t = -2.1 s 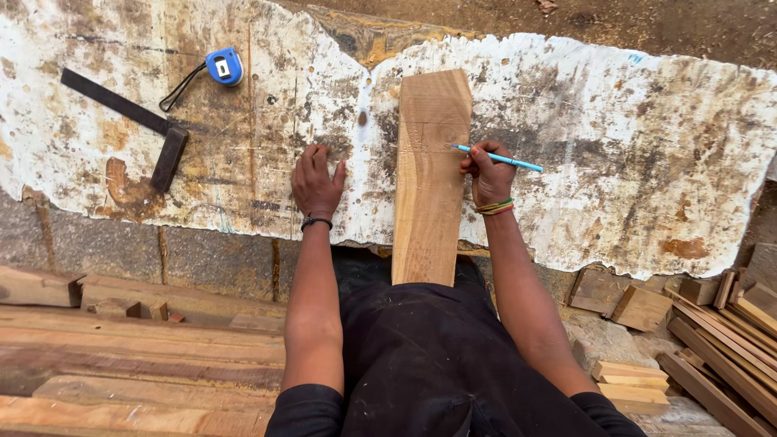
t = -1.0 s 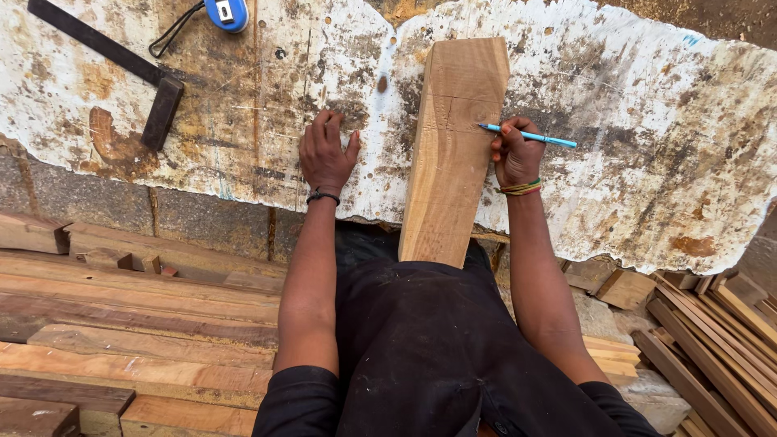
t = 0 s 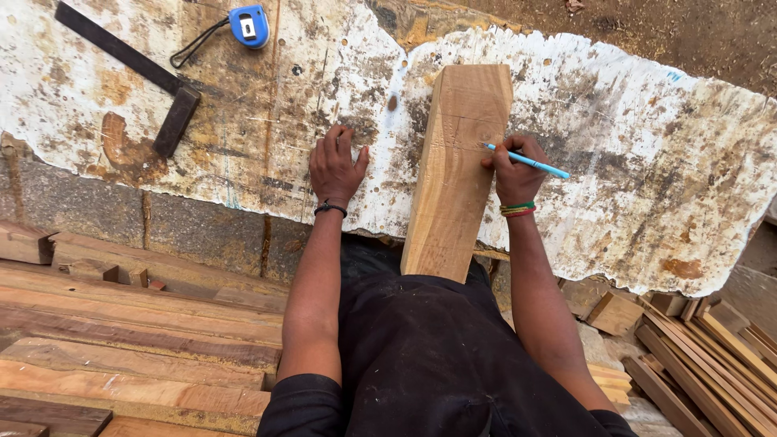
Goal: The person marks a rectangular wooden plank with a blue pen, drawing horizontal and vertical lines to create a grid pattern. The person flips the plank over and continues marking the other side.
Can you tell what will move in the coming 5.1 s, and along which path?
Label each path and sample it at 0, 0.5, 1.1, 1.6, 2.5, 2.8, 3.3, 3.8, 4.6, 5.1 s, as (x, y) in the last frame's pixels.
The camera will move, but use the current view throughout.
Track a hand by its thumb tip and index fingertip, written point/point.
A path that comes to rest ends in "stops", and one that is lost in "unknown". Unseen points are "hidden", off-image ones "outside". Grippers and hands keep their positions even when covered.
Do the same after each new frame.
light blue pen: (527, 160) (523, 166) (538, 170) (502, 179) (504, 192) stops
right hand: (501, 143)/(504, 149) (501, 146)/(502, 151) (521, 138)/(515, 133) (487, 150)/(492, 143) (488, 158)/(490, 155) stops

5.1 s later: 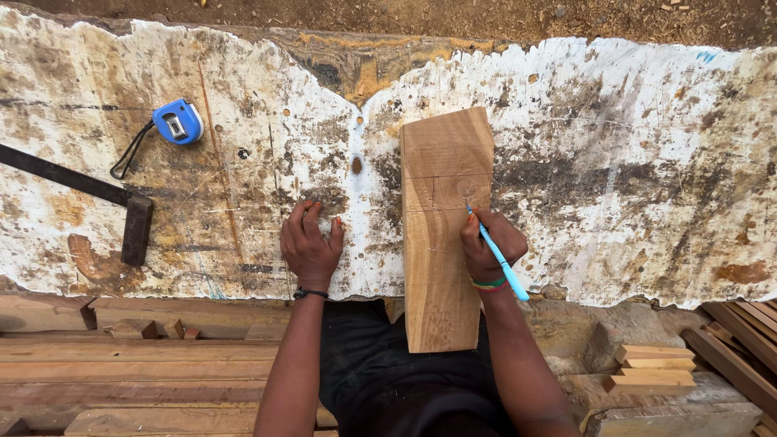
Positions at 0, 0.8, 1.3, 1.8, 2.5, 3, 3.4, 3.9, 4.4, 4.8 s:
light blue pen: (498, 254) (498, 254) (501, 255) (501, 255) (504, 256) (510, 228) (506, 234) (509, 238) (509, 241) (515, 250)
right hand: (475, 212)/(476, 209) (474, 213)/(476, 213) (475, 215)/(477, 215) (476, 214)/(478, 214) (478, 215)/(480, 215) (483, 184)/(487, 178) (482, 194)/(487, 188) (485, 199)/(489, 195) (483, 202)/(485, 198) (487, 213)/(486, 212)

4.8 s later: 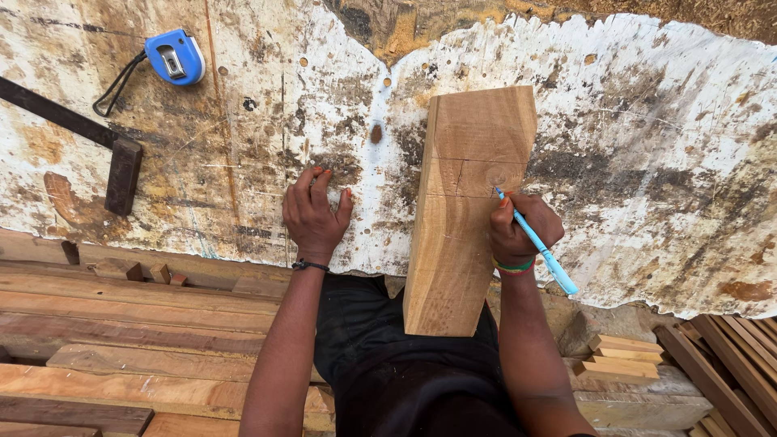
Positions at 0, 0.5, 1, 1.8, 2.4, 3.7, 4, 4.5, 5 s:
light blue pen: (535, 240) (533, 236) (537, 236) (533, 224) (541, 229) (549, 222) (539, 217) (548, 223) (550, 226)
right hand: (511, 198)/(509, 196) (510, 193)/(508, 193) (512, 187)/(510, 186) (513, 178)/(509, 175) (511, 187)/(509, 187) (513, 180)/(512, 182) (513, 172)/(509, 173) (514, 179)/(513, 180) (516, 182)/(515, 187)

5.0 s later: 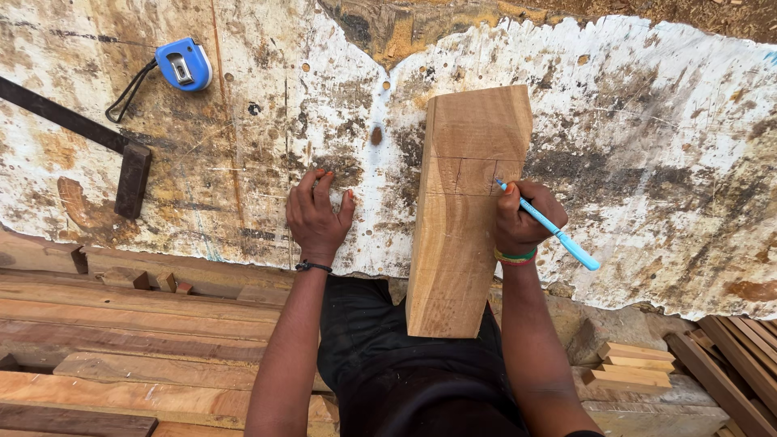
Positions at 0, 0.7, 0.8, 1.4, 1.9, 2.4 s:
wooden plank: (465, 212) (465, 212) (465, 212) (477, 213) (358, 238) (354, 216)
light blue pen: (546, 223) (551, 242) (560, 281) (514, 283) (411, 321) (146, 120)
left hand: (345, 188)/(328, 174) (342, 183)/(324, 169) (336, 179)/(318, 166) (438, 328)/(408, 289) (253, 266)/(229, 253) outside
right hand: (513, 183)/(512, 188) (512, 201)/(512, 205) (521, 234)/(515, 234) (510, 259)/(504, 238) (383, 296)/(381, 272) (364, 243)/(364, 219)

